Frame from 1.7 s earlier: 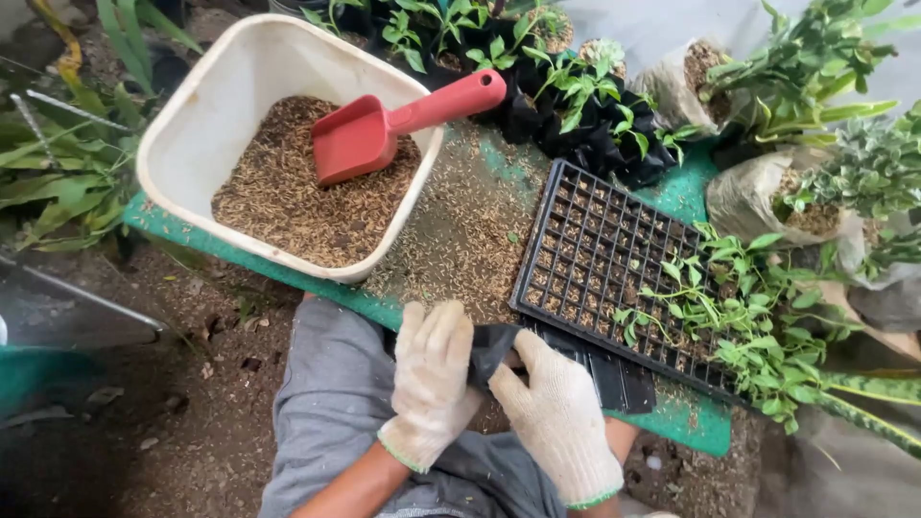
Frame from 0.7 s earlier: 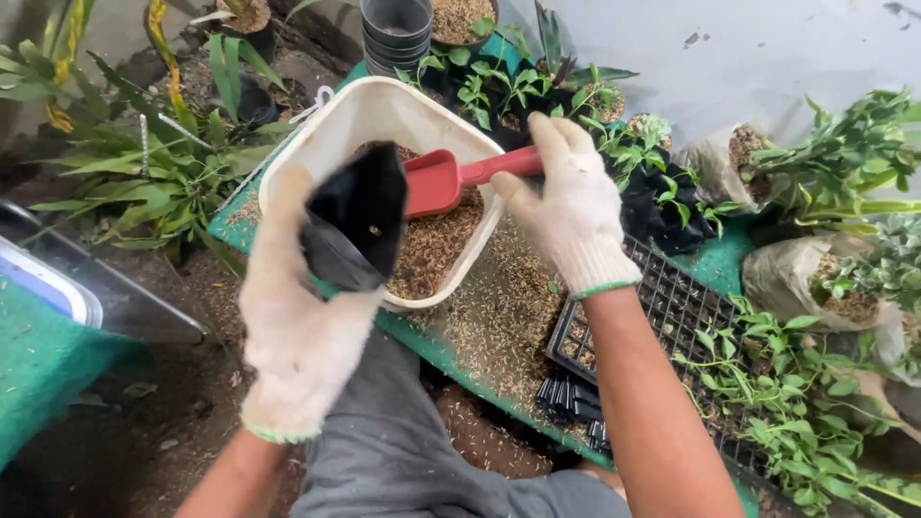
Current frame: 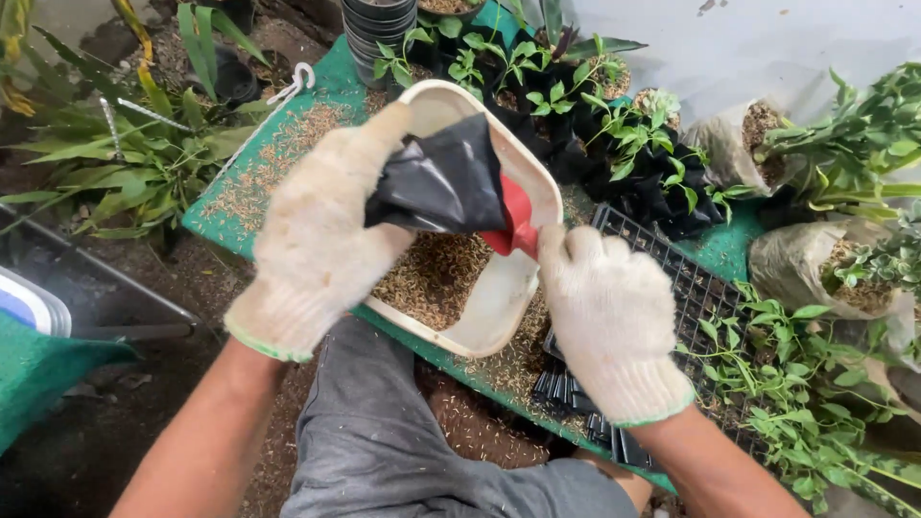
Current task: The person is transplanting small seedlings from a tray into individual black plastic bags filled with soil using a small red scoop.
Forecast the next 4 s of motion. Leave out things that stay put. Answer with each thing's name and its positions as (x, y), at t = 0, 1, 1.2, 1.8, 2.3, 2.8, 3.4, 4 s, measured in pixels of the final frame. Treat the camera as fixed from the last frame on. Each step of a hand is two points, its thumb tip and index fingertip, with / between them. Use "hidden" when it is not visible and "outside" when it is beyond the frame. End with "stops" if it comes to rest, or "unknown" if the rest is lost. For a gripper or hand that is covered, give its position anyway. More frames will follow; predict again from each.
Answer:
red plastic scoop: (515, 227) (486, 310) (472, 301) (470, 268) (484, 249) (543, 222) (496, 198) (501, 177)
white square bucket of soil: (446, 237) (475, 247) (468, 241) (448, 235) (370, 198) stops
small black plastic bag: (443, 180) (520, 228) (516, 223) (454, 190) (328, 158) (362, 181) (402, 200) (389, 190)
left hand: (391, 220)/(434, 115) (461, 267)/(485, 170) (467, 265)/(482, 168) (405, 241)/(428, 129) (323, 196)/(307, 100) (322, 220)/(328, 114) (388, 248)/(409, 115) (399, 232)/(398, 125)
right hand: (566, 249)/(564, 248) (513, 344)/(527, 358) (492, 328)/(503, 308) (491, 310)/(496, 303) (499, 306)/(500, 270) (565, 287)/(561, 263) (531, 235)/(551, 235) (558, 193)/(620, 238)

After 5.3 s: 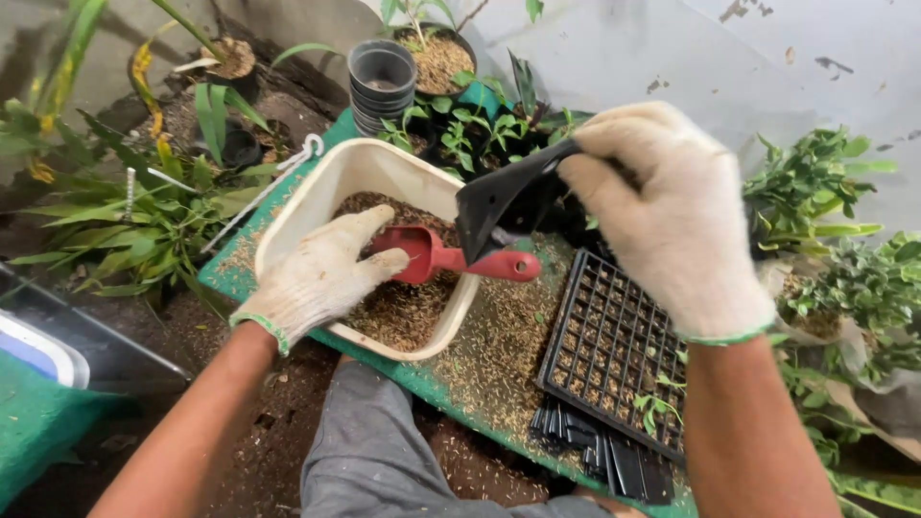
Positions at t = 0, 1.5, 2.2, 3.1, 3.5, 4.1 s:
small black plastic bag: (511, 201) (534, 368) (526, 363) (535, 365) stops
small green seedling: hidden hidden hidden (686, 370) (681, 374) (599, 345)
left hand: (400, 255)/(390, 211) (519, 345)/(525, 318) (517, 343)/(521, 327) (517, 346)/(516, 322) (527, 342)/(520, 316) (524, 346)/(522, 326)
right hand: (570, 165)/(568, 156) (551, 391)/(542, 390) (516, 408)/(511, 385) (668, 391)/(666, 384) (680, 382)/(683, 378) (559, 374)/(554, 372)

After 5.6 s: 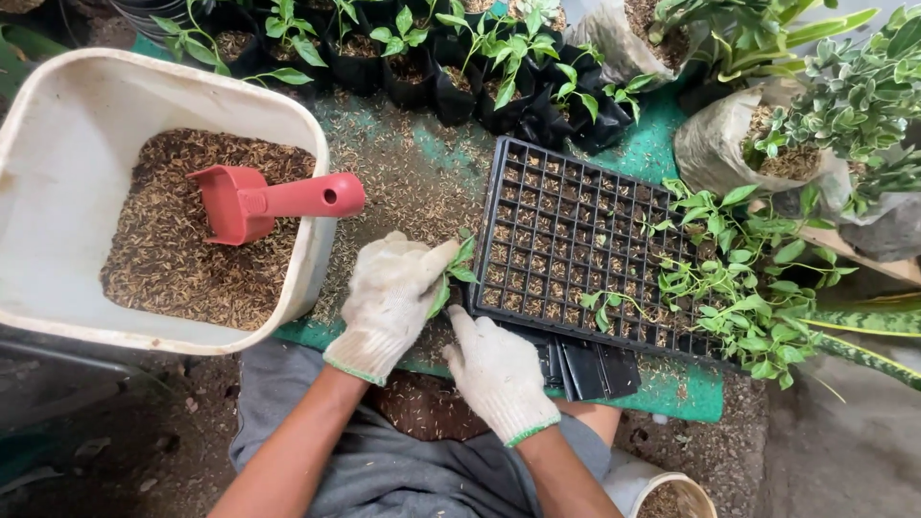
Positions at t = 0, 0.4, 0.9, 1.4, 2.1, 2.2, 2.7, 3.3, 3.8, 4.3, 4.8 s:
red plastic scoop: (268, 201) (268, 201) (268, 201) (268, 201) (268, 201) (268, 201) (268, 201) (295, 237) (348, 310) (380, 322) (374, 304)
white square bucket of soil: (158, 201) (158, 201) (158, 201) (158, 201) (158, 201) (158, 201) (158, 201) (247, 226) (295, 270) (301, 281) (297, 269)
small black plastic bag: (450, 299) (451, 300) (453, 299) (451, 300) (444, 300) (442, 298) (423, 309) stops
small green seedling: (456, 269) (455, 264) (450, 268) (448, 277) (446, 268) (445, 265) (405, 297) stops
left hand: (426, 273)/(457, 249) (448, 274)/(455, 247) (443, 278)/(443, 243) (433, 282)/(432, 253) (429, 286)/(430, 246) (425, 292)/(425, 250) (369, 365)/(370, 313) (54, 253)/outside (179, 319)/(134, 233) (234, 332)/(205, 248) (205, 317)/(170, 223)
right hand: (450, 345)/(455, 307) (441, 339)/(450, 327) (440, 330)/(450, 302) (436, 340)/(445, 321) (469, 324)/(466, 305) (472, 325)/(468, 306) (500, 315)/(506, 276) (343, 272)/(351, 217) (416, 344)/(402, 315) (417, 385)/(409, 342) (396, 373)/(384, 340)

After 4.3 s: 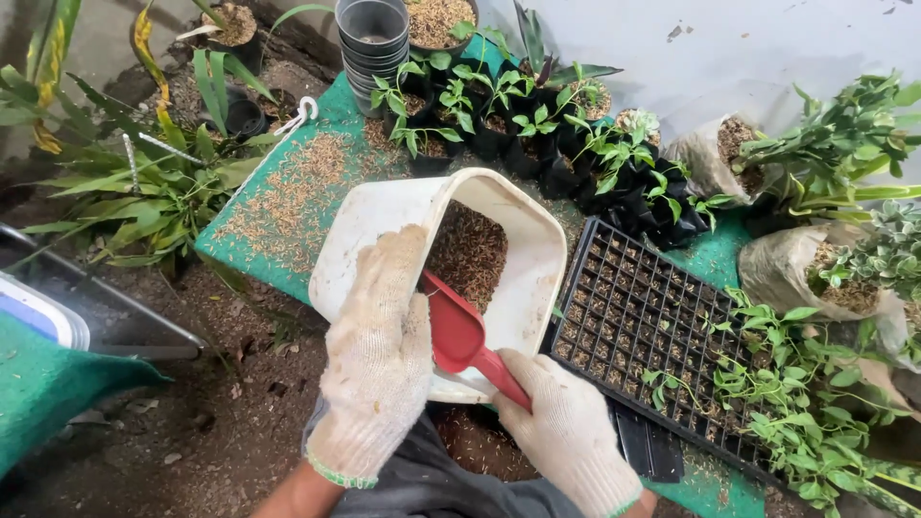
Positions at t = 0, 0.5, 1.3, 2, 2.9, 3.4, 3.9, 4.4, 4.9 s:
red plastic scoop: (468, 342) (472, 324) (668, 395) (596, 386) (503, 257) (413, 216) stops
white square bucket of soil: (439, 285) (436, 275) (346, 210) stops
small green seedling: (557, 311) (557, 311) (557, 311) (557, 311) (557, 311) (545, 301) (562, 301) (549, 295) (539, 297)
left hand: (404, 305)/(413, 236) (385, 289)/(393, 215) (421, 302)/(403, 249) (531, 385)/(515, 335) (530, 393)/(525, 348) (512, 373)/(507, 330) (514, 343)/(511, 312) (493, 325)/(492, 309) (492, 330)/(486, 323)
right hand: (500, 402)/(497, 362) (500, 378)/(487, 351) (695, 467)/(691, 420) (638, 442)/(628, 414) (579, 340)/(544, 284) (566, 374)/(559, 361) (531, 378)/(526, 348) (523, 382)/(508, 347) (535, 362)/(525, 323)

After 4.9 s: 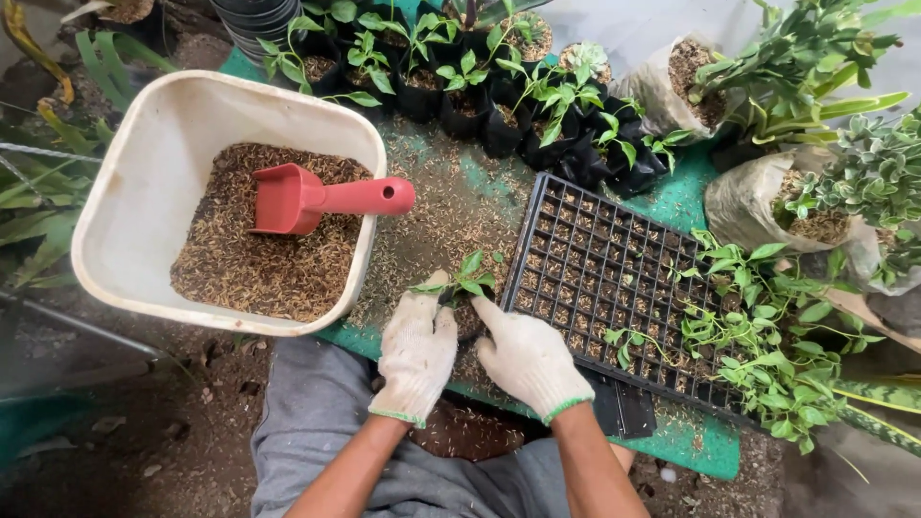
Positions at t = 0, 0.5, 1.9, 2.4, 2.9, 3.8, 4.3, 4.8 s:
small green seedling: (463, 278) (475, 269) (475, 264) (481, 262) (480, 255) (480, 263) (486, 269) (490, 301)
left hand: (446, 306)/(441, 299) (442, 310)/(447, 303) (451, 314)/(432, 287) (445, 295)/(440, 262) (456, 298)/(424, 260) (452, 301)/(429, 258) (459, 308)/(430, 257) (459, 318)/(434, 269)
right hand: (486, 340)/(475, 298) (481, 355)/(465, 314) (483, 342)/(470, 307) (497, 321)/(488, 312) (481, 329)/(470, 291) (469, 339)/(460, 302) (474, 342)/(470, 314) (485, 357)/(473, 335)

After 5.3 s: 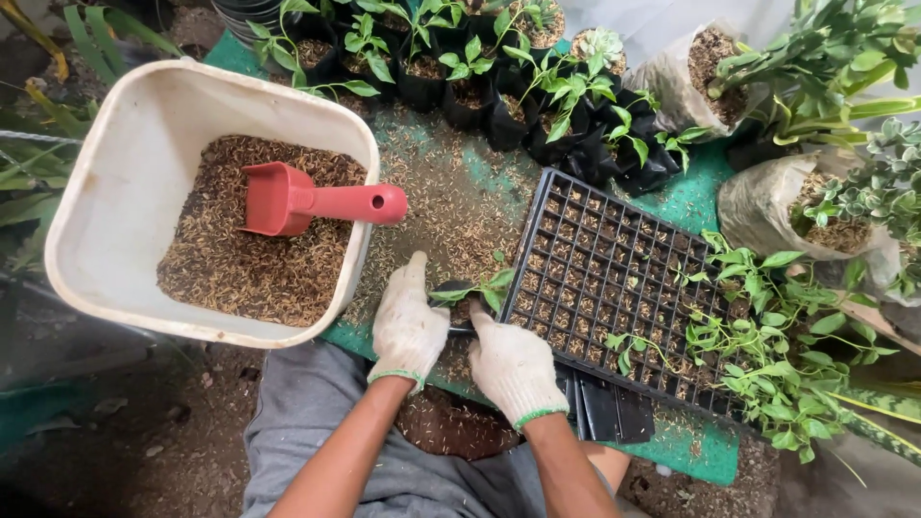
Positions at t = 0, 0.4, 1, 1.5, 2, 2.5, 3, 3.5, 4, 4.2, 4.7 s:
red plastic scoop: (314, 201) (314, 201) (314, 201) (314, 201) (314, 201) (347, 264) (406, 335) (383, 365) (394, 344) (406, 330) (579, 362)
white square bucket of soil: (213, 204) (213, 204) (213, 204) (213, 204) (213, 204) (295, 264) (302, 314) (317, 329) (306, 313) (299, 271) (194, 221)
small black plastic bag: (458, 309) (460, 308) (470, 297) (475, 298) (427, 328) stops
small green seedling: (484, 288) (481, 277) (492, 271) (497, 273) (350, 353) stops
left hand: (440, 308)/(419, 255) (432, 299)/(416, 249) (445, 292)/(436, 242) (444, 289)/(439, 240) (106, 186)/(67, 81) (172, 291)/(158, 161) (247, 359)/(236, 229) (275, 390)/(281, 276) (226, 361)/(207, 234) (172, 314)/(137, 179) (54, 220)/outside
right hand: (481, 343)/(474, 307) (476, 335)/(472, 304) (472, 337)/(468, 299) (500, 319)/(495, 306) (441, 251)/(472, 190) (383, 308)/(395, 271) (453, 397)/(453, 342) (387, 425)/(380, 393) (404, 410)/(403, 406) (427, 404)/(411, 362) (591, 442)/(606, 383)

